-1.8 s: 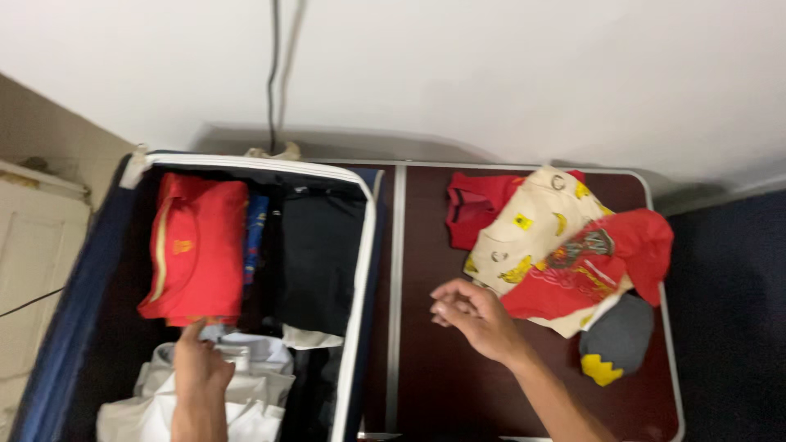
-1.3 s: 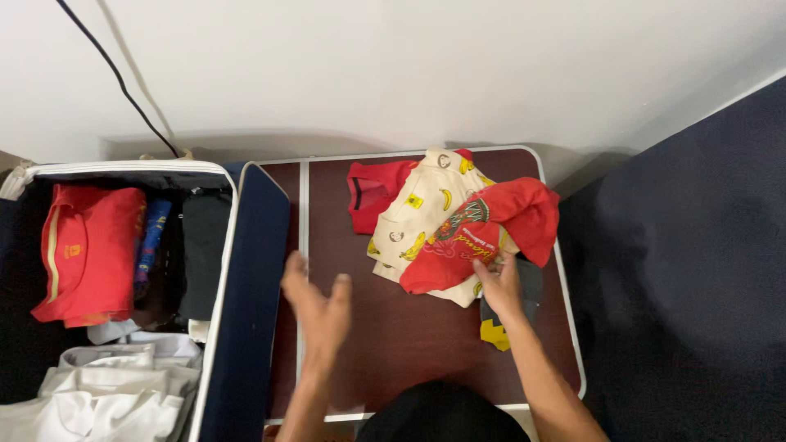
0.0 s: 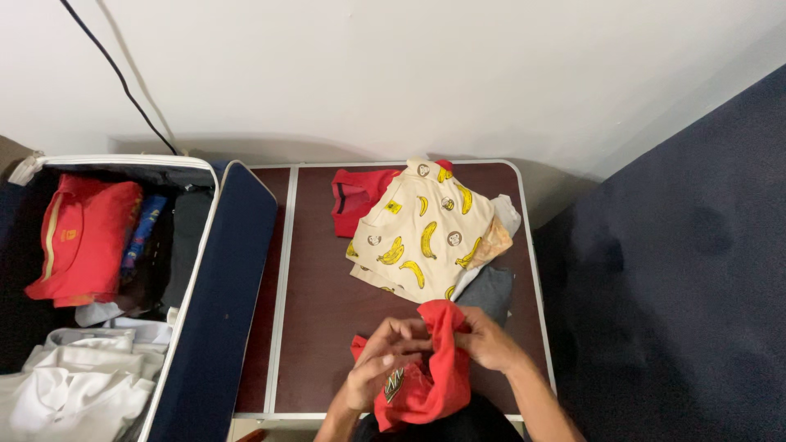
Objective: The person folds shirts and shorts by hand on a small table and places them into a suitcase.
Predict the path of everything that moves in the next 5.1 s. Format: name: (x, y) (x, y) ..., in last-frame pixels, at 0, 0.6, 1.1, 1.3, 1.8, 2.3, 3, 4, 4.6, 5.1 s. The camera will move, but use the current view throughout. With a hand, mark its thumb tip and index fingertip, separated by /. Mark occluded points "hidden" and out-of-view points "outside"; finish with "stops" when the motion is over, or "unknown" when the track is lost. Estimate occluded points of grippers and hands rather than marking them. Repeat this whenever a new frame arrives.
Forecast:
red Papua Island T-shirt: (424, 372) (423, 348) (412, 204) (411, 99) (441, 277) (445, 280) (447, 279) (433, 278) (334, 50) (426, 255)
left hand: (398, 371)/(417, 335) (384, 307)/(377, 306) (304, 90)/(293, 72) (199, 22)/outside (550, 421)/(569, 374) (364, 382)/(342, 381) (367, 400)/(353, 398) (270, 336)/(280, 334) outside (276, 351)/(283, 342)
right hand: (440, 338)/(428, 326) (492, 359)/(506, 344) (549, 110)/(560, 99) (658, 39)/(646, 14) (582, 203)/(578, 186) (537, 332)/(544, 337) (561, 342)/(563, 349) (636, 283)/(618, 280) outside (566, 305)/(564, 308)

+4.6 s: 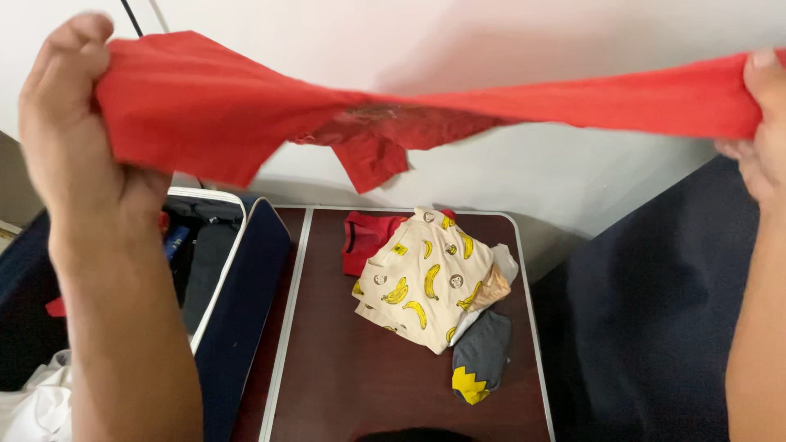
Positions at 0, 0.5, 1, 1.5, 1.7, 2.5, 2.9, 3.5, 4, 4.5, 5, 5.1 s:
red Papua Island T-shirt: (387, 120) (438, 300) (437, 347) (435, 299) (436, 301) (438, 307) (435, 332) (436, 352) (438, 350) (433, 343) (430, 378) (430, 377)
left hand: (108, 80)/(114, 45) (284, 382)/(292, 373) (300, 419)/(309, 412) (312, 302)/(323, 295) (327, 285)/(329, 280) (337, 352)/(330, 350) (316, 395)/(317, 390) (348, 318)/(336, 301) (368, 267)/(356, 261) (341, 283)/(352, 274) (309, 405)/(328, 396) (308, 398)/(322, 392)
right hand: (754, 54)/(709, 80) (574, 363)/(572, 366) (558, 422)/(555, 426) (568, 338)/(560, 338) (562, 327)/(555, 331) (557, 356)/(553, 355) (558, 387)/(560, 389) (540, 321)/(546, 297) (528, 311)/(531, 303) (544, 310)/(548, 305) (553, 358)/(554, 355) (554, 354)/(556, 350)

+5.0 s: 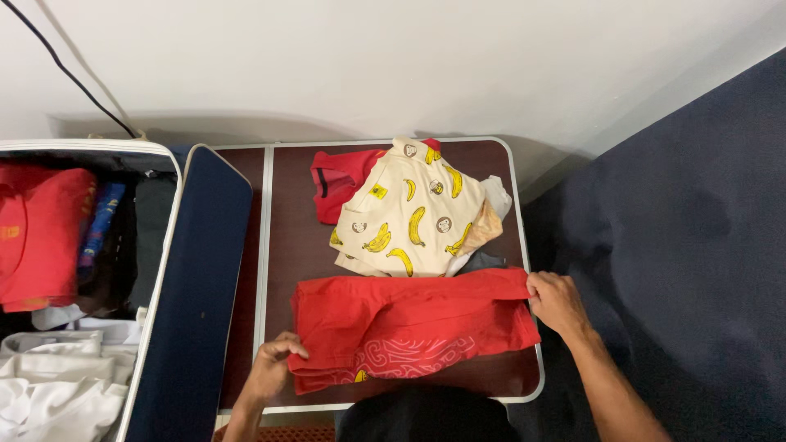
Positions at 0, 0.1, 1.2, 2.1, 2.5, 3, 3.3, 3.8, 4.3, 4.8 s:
red Papua Island T-shirt: (411, 325) (411, 325) (410, 313) (408, 312) (417, 311) (439, 319) (455, 311) (407, 314) (410, 317) (431, 306)
left hand: (290, 368)/(308, 358) (289, 360)/(301, 354) (293, 278)/(293, 286) (328, 325)/(292, 313) (444, 258)/(443, 234) (507, 259)/(511, 254) (522, 247)/(525, 251) (428, 258)/(439, 256) (451, 257)/(478, 247) (472, 234)/(480, 234)
right hand: (534, 292)/(535, 290) (535, 288)/(537, 284) (502, 242)/(512, 244) (495, 298)/(501, 281) (519, 312)/(522, 337) (511, 317)/(513, 313) (538, 333)/(537, 327) (441, 361)/(452, 352) (479, 338)/(498, 330) (508, 335)/(514, 342)

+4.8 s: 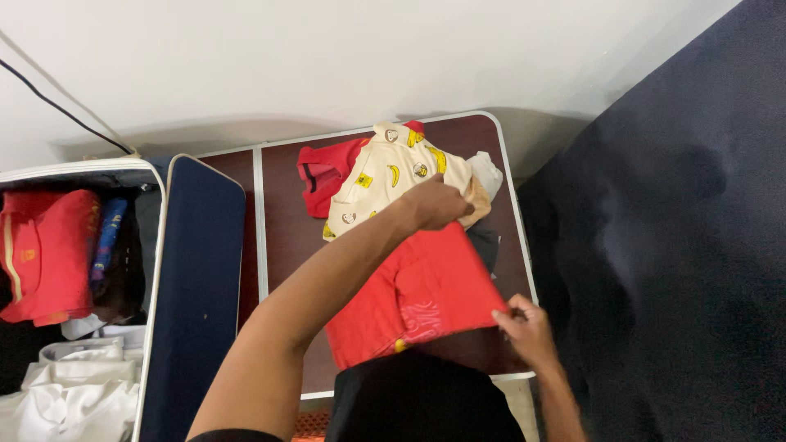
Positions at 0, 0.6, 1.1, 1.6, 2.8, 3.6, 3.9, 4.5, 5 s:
red Papua Island T-shirt: (415, 291) (410, 277) (397, 286) (394, 290) (346, 315) (72, 366) (43, 308) (31, 278) (44, 265)
left hand: (447, 216)/(456, 215) (379, 239)/(384, 235) (347, 257)/(346, 250) (382, 315)/(392, 323) (313, 312)/(348, 294) (45, 420)/(81, 387) (43, 348)/(57, 333) (54, 320)/(101, 321) (82, 276)/(37, 279)
right hand: (494, 313)/(501, 319) (450, 322)/(464, 322) (388, 356)/(394, 346) (415, 284)/(435, 259) (370, 296)/(359, 303) (125, 316)/(146, 281) (78, 251)/(75, 237) (21, 221)/(17, 205) (53, 282)/(28, 245)

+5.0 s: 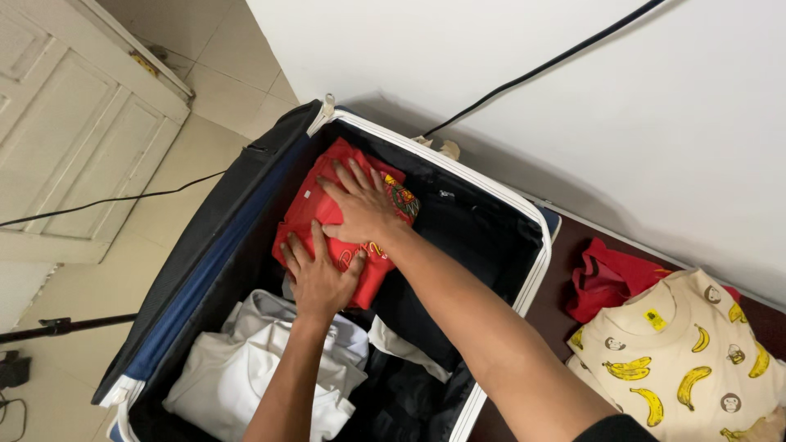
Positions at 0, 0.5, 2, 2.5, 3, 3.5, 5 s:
red Papua Island T-shirt: (344, 223) (343, 226) (393, 282) stops
cream banana-print shirt: (678, 362) (678, 362) (678, 362) (610, 365) (566, 394) outside outside
left hand: (366, 256)/(312, 220) (374, 253)/(324, 216) (611, 349)/(611, 315) (607, 429)/(580, 409) (565, 408)/(582, 398) (549, 421)/(522, 386) outside
right hand: (323, 233)/(321, 178) (363, 232)/(364, 187) (667, 395)/(721, 383) (680, 417)/(680, 410) outside outside/(633, 440) outside

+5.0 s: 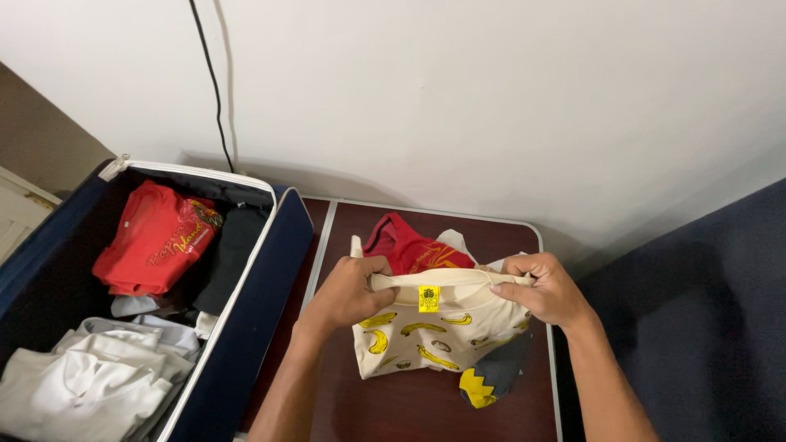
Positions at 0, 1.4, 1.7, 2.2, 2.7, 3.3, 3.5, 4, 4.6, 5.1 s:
cream banana-print shirt: (436, 322) (391, 314) (416, 312) (418, 310) (406, 340) (387, 326) (410, 330) (371, 311) (356, 293) (403, 271)
left hand: (391, 292)/(385, 284) (362, 280)/(371, 277) (369, 280)/(379, 274) (368, 281)/(377, 276) (435, 319)/(445, 265) (397, 239)/(401, 249) (415, 316)/(431, 260) (370, 265)/(370, 275) (125, 166)/(156, 169) (183, 128)/(215, 137)
right hand: (495, 288)/(524, 295) (447, 279)/(434, 269) (497, 281)/(500, 283) (531, 294)/(539, 294) (442, 310)/(457, 295) (424, 304)/(418, 295) (440, 275)/(436, 263) (402, 346)/(385, 304) (472, 289)/(462, 280) (557, 261)/(536, 234)

